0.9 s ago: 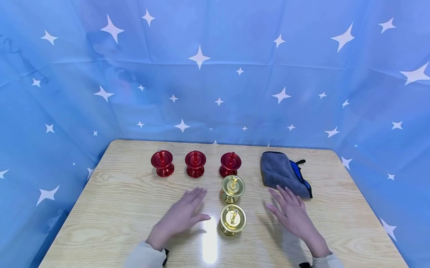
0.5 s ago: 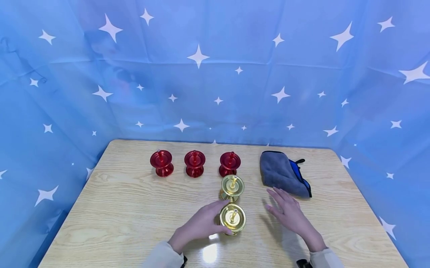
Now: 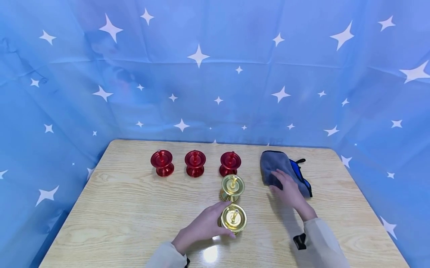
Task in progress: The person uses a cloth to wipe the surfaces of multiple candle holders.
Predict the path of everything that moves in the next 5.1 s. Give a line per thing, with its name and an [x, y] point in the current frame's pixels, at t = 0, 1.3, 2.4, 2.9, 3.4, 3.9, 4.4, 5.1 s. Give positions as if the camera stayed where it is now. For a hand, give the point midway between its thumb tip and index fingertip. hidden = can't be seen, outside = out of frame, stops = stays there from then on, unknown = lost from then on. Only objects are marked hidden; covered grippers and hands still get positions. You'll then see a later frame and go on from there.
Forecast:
gold candle holder: [233, 220] [236, 218] [247, 202] [249, 204] [252, 201] [254, 189] [255, 183] [248, 181]
gray cloth: [284, 172] [279, 195] [269, 211] [269, 213] [270, 209] [271, 197] [278, 197] [270, 194]
left hand: [238, 218] [243, 217] [259, 201] [261, 203] [264, 199] [267, 187] [264, 182] [258, 176]
right hand: [277, 180] [286, 191] [266, 201] [264, 205] [267, 201] [270, 190] [280, 183] [267, 179]

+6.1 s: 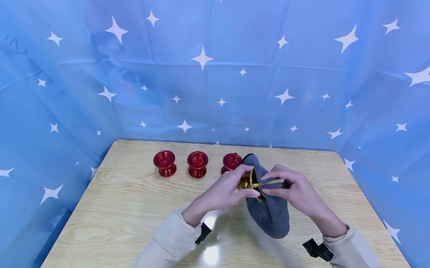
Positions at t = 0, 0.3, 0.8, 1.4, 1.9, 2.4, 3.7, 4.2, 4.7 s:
gold candle holder: [251, 185] [251, 184] [247, 170] [240, 174] [242, 183] [237, 173] [239, 175] [241, 183] [238, 186]
gray cloth: [268, 199] [272, 198] [282, 178] [258, 186] [263, 189] [255, 193] [256, 197] [261, 190] [261, 198]
left hand: [262, 181] [261, 182] [252, 168] [250, 170] [251, 178] [246, 170] [251, 173] [250, 179] [247, 182]
right hand: [268, 186] [275, 184] [291, 164] [266, 181] [263, 175] [260, 177] [262, 174] [261, 175] [259, 178]

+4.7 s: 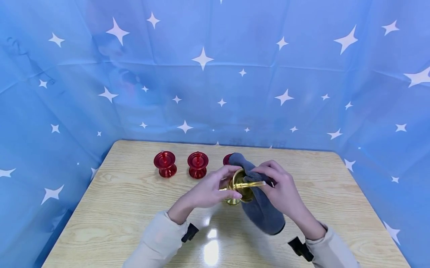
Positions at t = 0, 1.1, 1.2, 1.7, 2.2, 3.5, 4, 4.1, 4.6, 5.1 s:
gold candle holder: [239, 186] [236, 176] [235, 178] [238, 188] [232, 168] [240, 173] stops
gray cloth: [261, 198] [250, 200] [251, 202] [259, 196] [258, 194] [252, 199] [259, 200] [260, 200] [255, 197] [255, 197]
left hand: [247, 182] [247, 175] [246, 175] [246, 185] [234, 153] [245, 178] [246, 181] [246, 181] [242, 179] [242, 179]

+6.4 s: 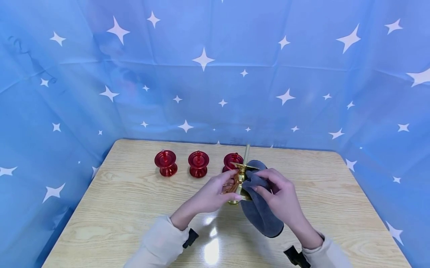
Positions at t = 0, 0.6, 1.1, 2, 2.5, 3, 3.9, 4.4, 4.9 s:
gold candle holder: [241, 178] [242, 177] [242, 178] [245, 181] [244, 189] [239, 197] [236, 228] stops
gold candle holder: [234, 202] [234, 202] [234, 202] [234, 202] [234, 202] [234, 202] [234, 202] [234, 202] [236, 191]
gray cloth: [260, 201] [256, 199] [259, 196] [261, 194] [263, 197] [280, 190] [280, 193] [279, 194] [277, 197]
left hand: [245, 182] [246, 183] [245, 183] [247, 184] [246, 175] [242, 185] [240, 222] [234, 208] [239, 187]
right hand: [259, 182] [263, 181] [263, 182] [266, 185] [266, 192] [292, 178] [292, 179] [291, 181] [288, 183]

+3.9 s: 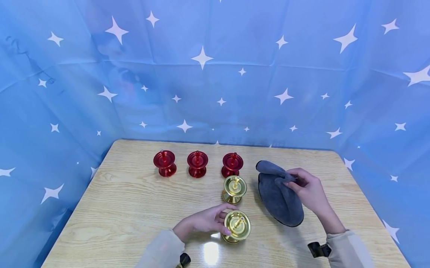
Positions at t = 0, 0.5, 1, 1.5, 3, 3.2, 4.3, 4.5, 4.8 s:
gray cloth: [279, 192] [278, 193] [276, 196] [276, 196] [254, 201] [254, 201] [255, 199] [260, 197] [261, 195]
left hand: [240, 222] [234, 207] [238, 186] [238, 186] [245, 187] [243, 187] [242, 187] [241, 186] [241, 181]
right hand: [291, 178] [290, 180] [287, 182] [287, 182] [249, 185] [248, 186] [251, 186] [257, 183] [257, 179]

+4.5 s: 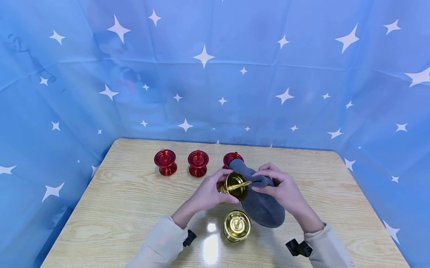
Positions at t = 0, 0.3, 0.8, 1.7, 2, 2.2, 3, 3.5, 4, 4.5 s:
gold candle holder: [234, 187] [234, 185] [235, 188] [233, 192] [230, 187] [232, 181] [234, 184] [233, 180] [235, 183] [237, 179]
gray cloth: [261, 197] [262, 194] [256, 201] [259, 202] [261, 196] [261, 188] [252, 198] stops
left hand: [241, 185] [242, 180] [244, 183] [243, 186] [238, 183] [239, 178] [244, 181] [242, 178] [240, 180] [242, 175]
right hand: [258, 182] [258, 178] [249, 188] [254, 190] [265, 179] [269, 173] [253, 186] [252, 185] [254, 182] [257, 181]

